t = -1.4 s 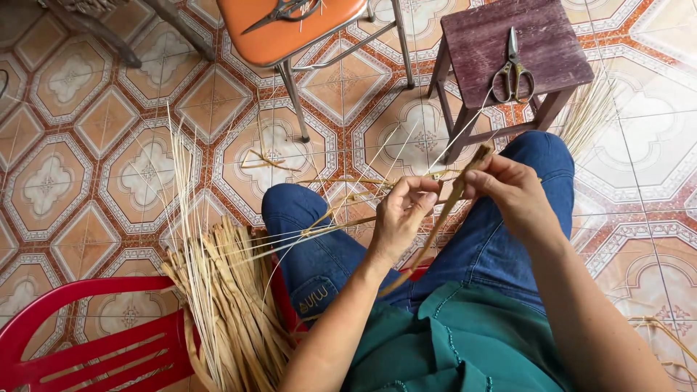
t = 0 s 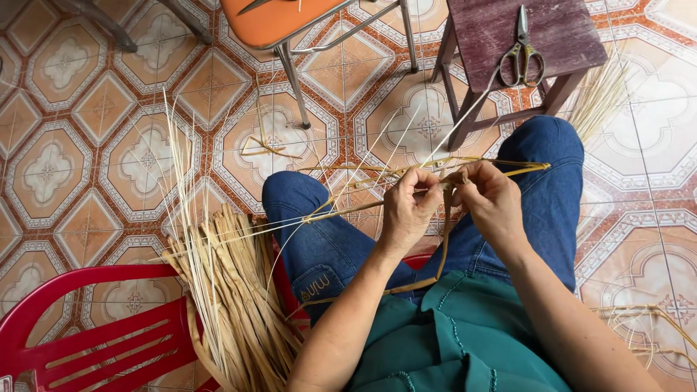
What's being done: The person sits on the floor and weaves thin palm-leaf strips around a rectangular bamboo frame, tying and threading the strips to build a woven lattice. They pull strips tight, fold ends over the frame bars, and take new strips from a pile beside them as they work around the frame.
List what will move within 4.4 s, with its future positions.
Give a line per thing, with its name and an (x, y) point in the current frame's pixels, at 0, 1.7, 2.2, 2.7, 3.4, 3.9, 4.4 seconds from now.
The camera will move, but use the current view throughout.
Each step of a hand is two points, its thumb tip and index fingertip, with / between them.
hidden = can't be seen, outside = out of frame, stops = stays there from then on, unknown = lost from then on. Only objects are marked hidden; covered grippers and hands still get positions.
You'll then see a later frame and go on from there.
bamboo frame with thin spokes: (419, 183) (415, 181) (411, 179) (405, 179) (397, 178) (401, 179) (414, 181)
wide dried palm-leaf strip: (446, 234) (521, 192) (516, 201) (479, 200) (458, 193) (455, 205) (494, 183)
narrow palm-leaf offcut: hidden hidden hidden hidden (460, 122) (512, 53) (512, 53)
left hand: (443, 183)/(435, 184) (421, 166)/(420, 166) (411, 159)/(412, 162) (406, 154)/(407, 155) (412, 168)/(411, 165) (419, 187)/(418, 165) (420, 187)/(419, 171)

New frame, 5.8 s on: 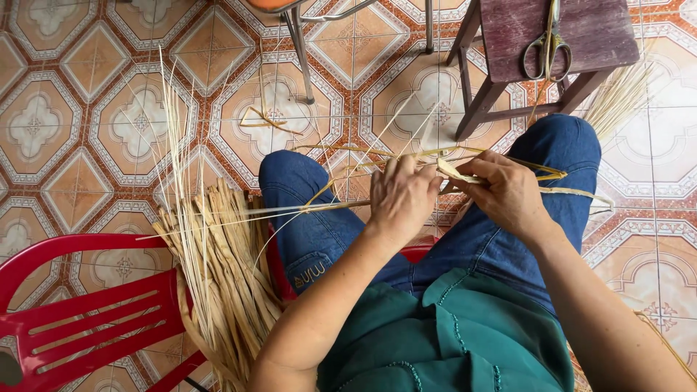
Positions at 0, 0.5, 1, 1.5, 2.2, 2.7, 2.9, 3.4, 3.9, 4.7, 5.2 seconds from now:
wide dried palm-leaf strip: (501, 185) (500, 185) (505, 191) (506, 197) (521, 197) (479, 181) (462, 161) (519, 137) (512, 185) (479, 111) (456, 132)
left hand: (437, 180)/(433, 158) (444, 189)/(441, 185) (436, 184)/(439, 177) (439, 190)/(442, 183) (444, 188)/(441, 185) (444, 185)/(442, 180) (449, 184)/(443, 185) (452, 181)/(437, 172) (435, 196)/(443, 186) (455, 179)/(444, 183) (428, 173)/(433, 169)
right hand: (458, 184)/(458, 170) (459, 184)/(461, 168) (488, 184)/(492, 177) (473, 192)/(481, 186) (455, 180)/(457, 172) (477, 185)/(471, 173) (460, 158)/(457, 144) (462, 203)/(457, 184) (459, 223)/(462, 219) (614, 112)/(578, 117) (451, 157)/(457, 157)

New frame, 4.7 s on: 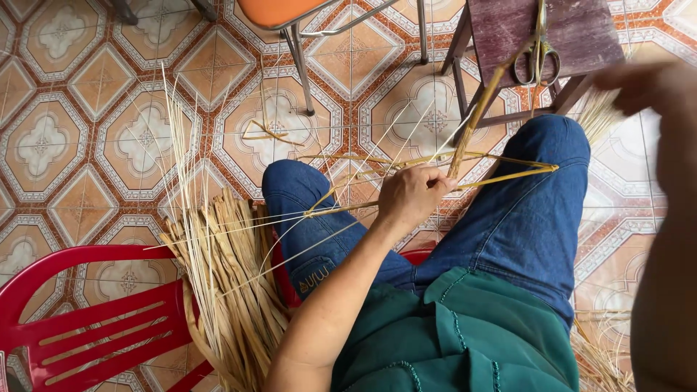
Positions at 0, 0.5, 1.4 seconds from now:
wide dried palm-leaf strip: (477, 114) (456, 136) (468, 125)
left hand: (457, 181)/(446, 186) (430, 176)/(435, 172) (455, 189)/(454, 178)
right hand: (607, 109)/(573, 116) (452, 160)/(458, 160) (465, 147)/(464, 148)

